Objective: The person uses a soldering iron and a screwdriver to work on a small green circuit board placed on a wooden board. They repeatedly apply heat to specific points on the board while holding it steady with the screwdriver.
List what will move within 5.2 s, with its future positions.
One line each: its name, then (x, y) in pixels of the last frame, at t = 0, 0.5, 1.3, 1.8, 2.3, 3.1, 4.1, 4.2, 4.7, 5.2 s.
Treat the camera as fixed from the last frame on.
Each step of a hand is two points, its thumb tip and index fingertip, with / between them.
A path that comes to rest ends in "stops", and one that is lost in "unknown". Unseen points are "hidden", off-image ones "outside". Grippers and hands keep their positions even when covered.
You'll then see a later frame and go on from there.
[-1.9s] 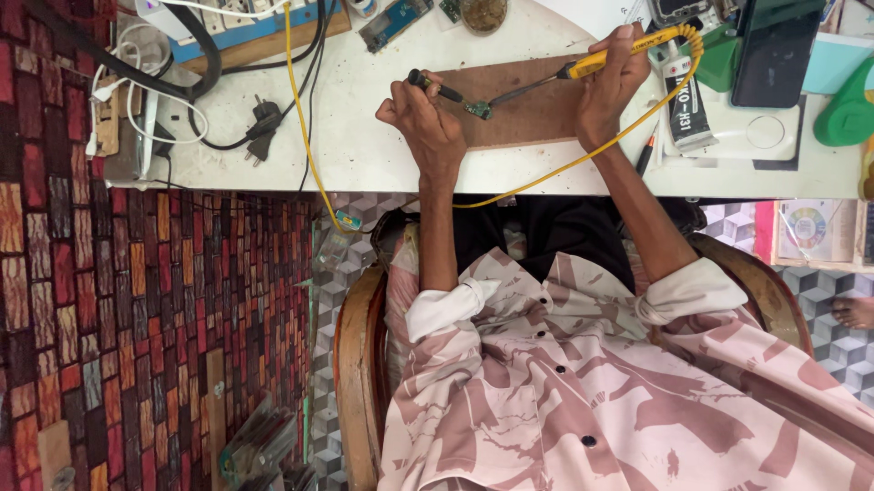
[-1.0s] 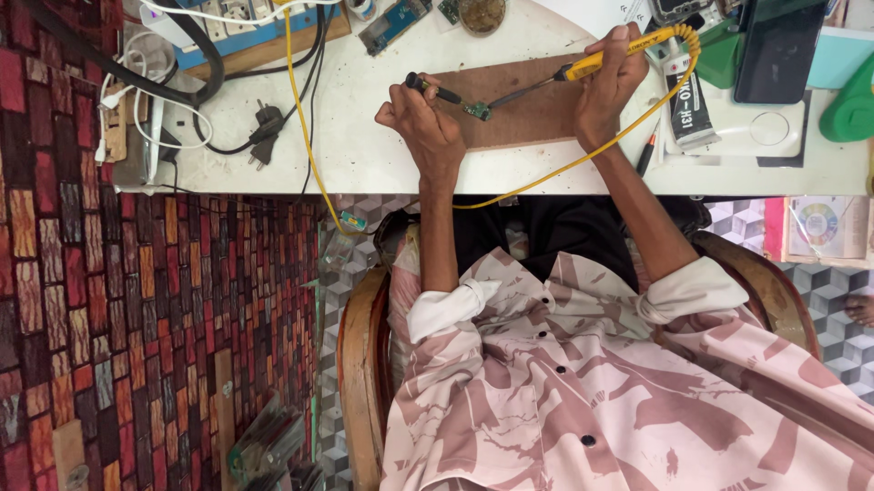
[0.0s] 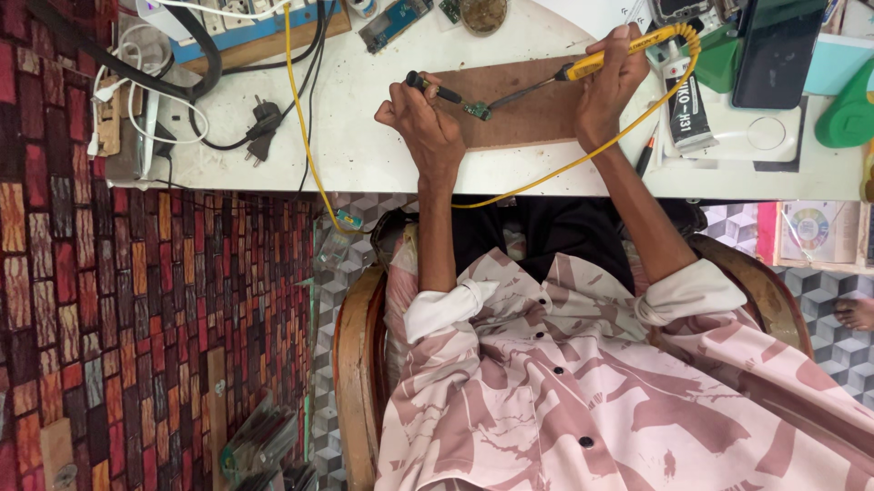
yellow soldering iron: (584, 65) (586, 68) (581, 65) (583, 65) (581, 63) (579, 68) (543, 59) (545, 57) (534, 57) (530, 51)
right hand: (624, 33)/(597, 57) (623, 38)/(596, 60) (620, 31)/(594, 55) (622, 31)/(597, 54) (618, 30)/(589, 55) (617, 34)/(590, 61) (537, 38)/(550, 61) (538, 31)/(552, 50) (505, 51)/(535, 55) (498, 42)/(525, 57)

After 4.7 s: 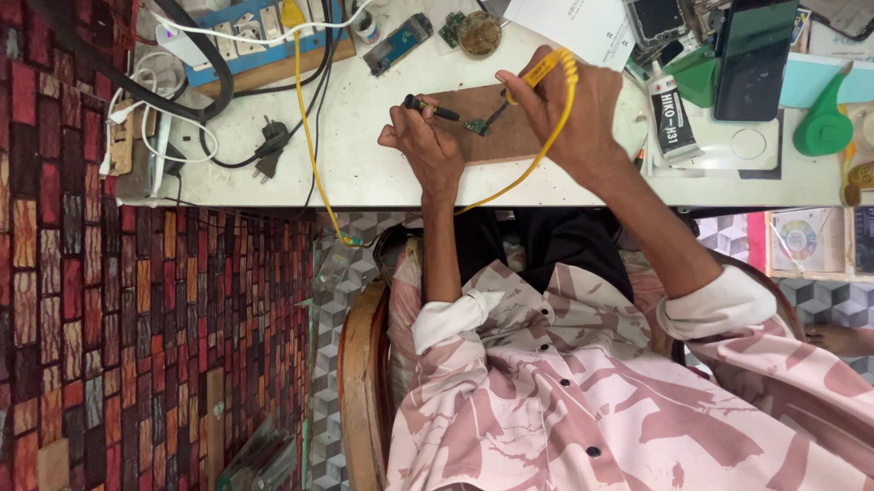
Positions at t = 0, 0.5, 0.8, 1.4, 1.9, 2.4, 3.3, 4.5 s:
yellow soldering iron: (526, 80) (523, 76) (536, 72) (531, 74) (529, 77) (530, 64) (527, 88) (587, 87)
left hand: (429, 118)/(435, 120) (429, 121)/(432, 118) (430, 117)/(435, 118) (434, 124)/(430, 117) (426, 110)/(425, 101) (431, 109)/(429, 99) (428, 110)/(428, 104) (413, 105)/(423, 105)
right hand: (499, 76)/(527, 79) (492, 68)/(518, 81) (514, 75)/(523, 72) (509, 76)/(530, 77) (517, 77)/(526, 77) (514, 54)/(534, 72) (505, 76)/(518, 91) (638, 53)/(595, 89)

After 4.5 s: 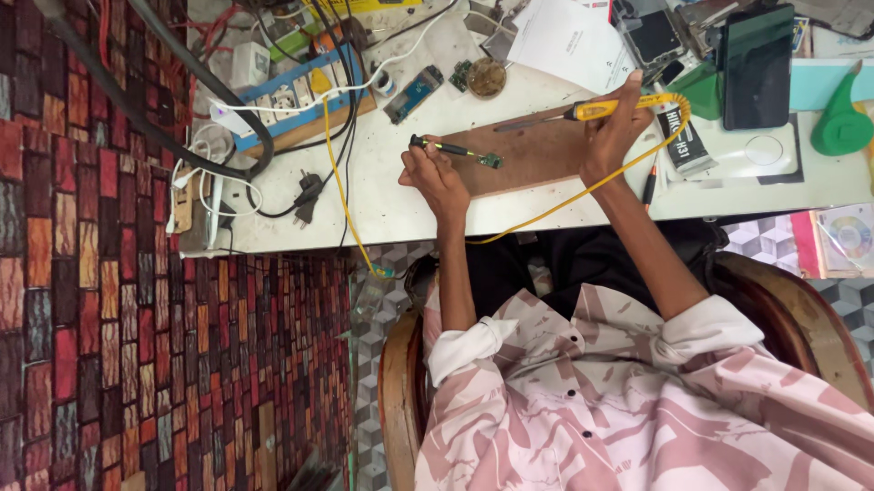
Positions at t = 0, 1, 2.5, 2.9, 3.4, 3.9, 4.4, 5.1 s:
yellow soldering iron: (595, 109) (588, 150) (553, 94) (549, 95) (546, 97) (547, 95) (552, 92) (555, 89)
black precision screwdriver: (447, 147) (447, 157) (442, 157) (460, 150) (424, 156) (440, 147) (457, 156) (459, 155)
small green circuit board: (489, 160) (491, 166) (493, 160) (500, 150) (509, 144) stops
left hand: (432, 144)/(442, 143) (430, 150)/(439, 152) (424, 150)/(433, 150) (448, 149)/(455, 144) (410, 157)/(416, 156) (426, 147)/(437, 147) (444, 156)/(448, 149) (448, 157)/(457, 151)
right hand: (641, 73)/(604, 110) (630, 120)/(594, 149) (556, 83)/(549, 85) (554, 85)/(547, 88) (551, 85)/(542, 93) (548, 86)/(542, 86) (556, 85)/(548, 81) (566, 87)/(557, 79)

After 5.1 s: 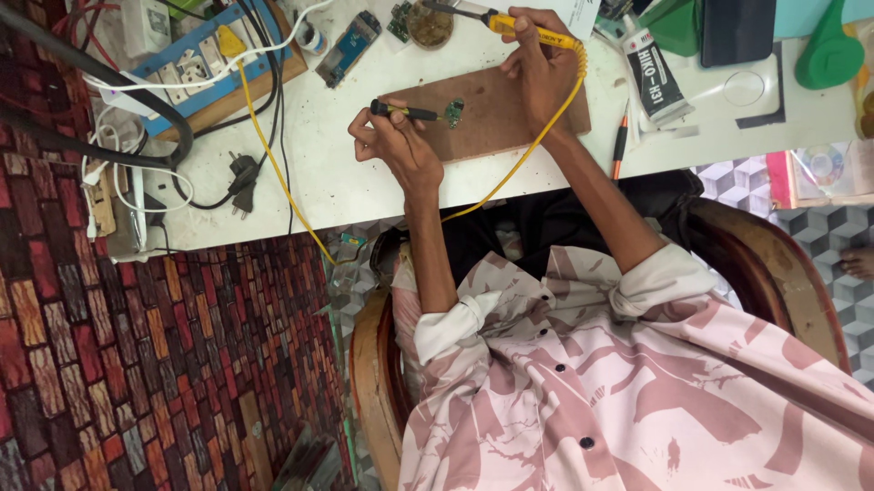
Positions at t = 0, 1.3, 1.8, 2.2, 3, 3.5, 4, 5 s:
yellow soldering iron: (511, 25) (531, 27) (558, 44) (561, 24) (575, 25) (565, 28) (581, 54) (579, 58)
black precision screwdriver: (410, 112) (415, 104) (409, 96) (401, 100) (388, 104) (399, 93) (403, 94) (417, 89)
left hand: (396, 116)/(407, 107) (402, 101)/(408, 97) (394, 90)/(397, 89) (376, 93)/(383, 95) (370, 110)/(380, 109) (383, 93)/(393, 91) (384, 87)/(394, 83) (408, 88)/(415, 87)
right hand: (524, 21)/(513, 11) (554, 13)/(532, 19) (564, 40)/(563, 26) (578, 11)/(561, 2) (595, 2)/(572, 7) (579, 8)/(563, 14) (619, 16)/(591, 41) (611, 29)/(586, 54)

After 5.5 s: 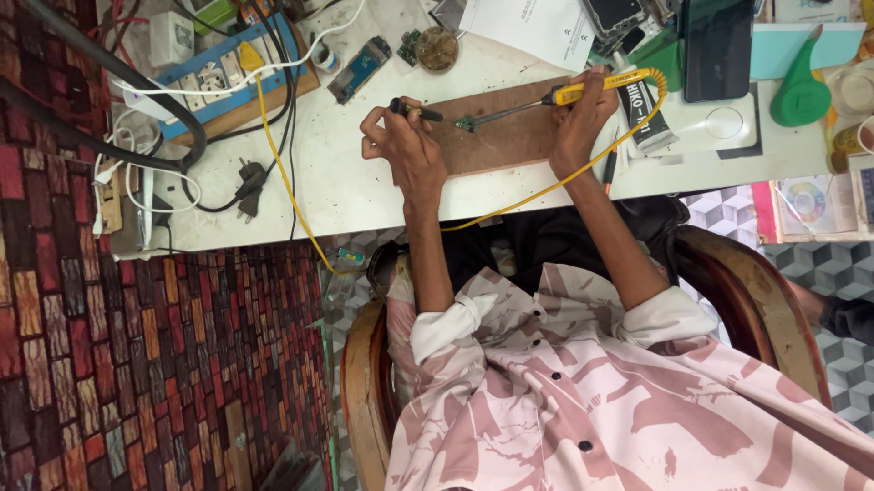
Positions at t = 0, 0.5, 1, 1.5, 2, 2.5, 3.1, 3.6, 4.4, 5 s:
yellow soldering iron: (571, 93) (573, 92) (573, 91) (576, 91) (576, 90) (575, 91) (573, 94) (570, 98) (554, 117) (540, 132)
right hand: (600, 70)/(579, 91) (604, 68)/(581, 86) (599, 68)/(580, 87) (603, 68)/(583, 83) (603, 68)/(583, 83) (604, 67)/(585, 85) (597, 70)/(585, 91) (592, 71)/(581, 102) (559, 96)/(560, 122) (528, 120)/(536, 131)

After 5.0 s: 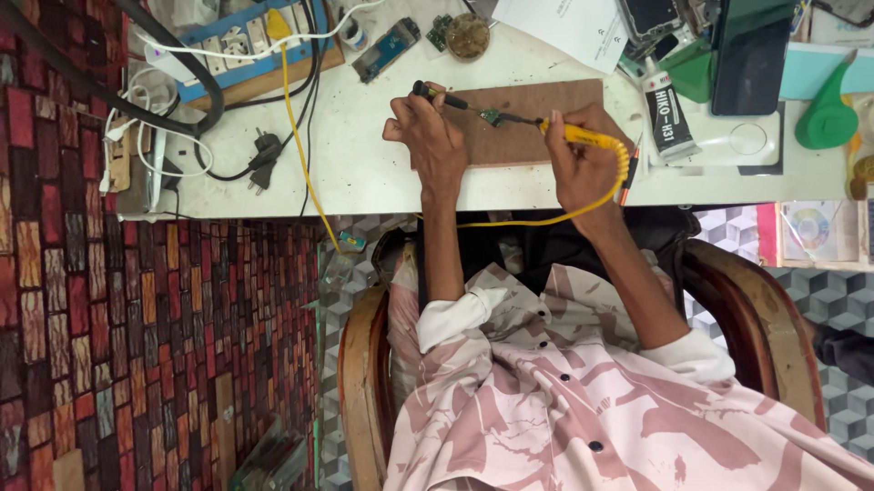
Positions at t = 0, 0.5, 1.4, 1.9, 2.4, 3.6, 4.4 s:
yellow soldering iron: (564, 131) (554, 121) (603, 71) (583, 67) (573, 86) stops
right hand: (553, 117)/(560, 130) (537, 103)/(556, 125) (609, 75)/(606, 59) (608, 47)/(581, 65) (594, 60)/(569, 87) (606, 59)/(580, 86) (605, 60)/(581, 87)

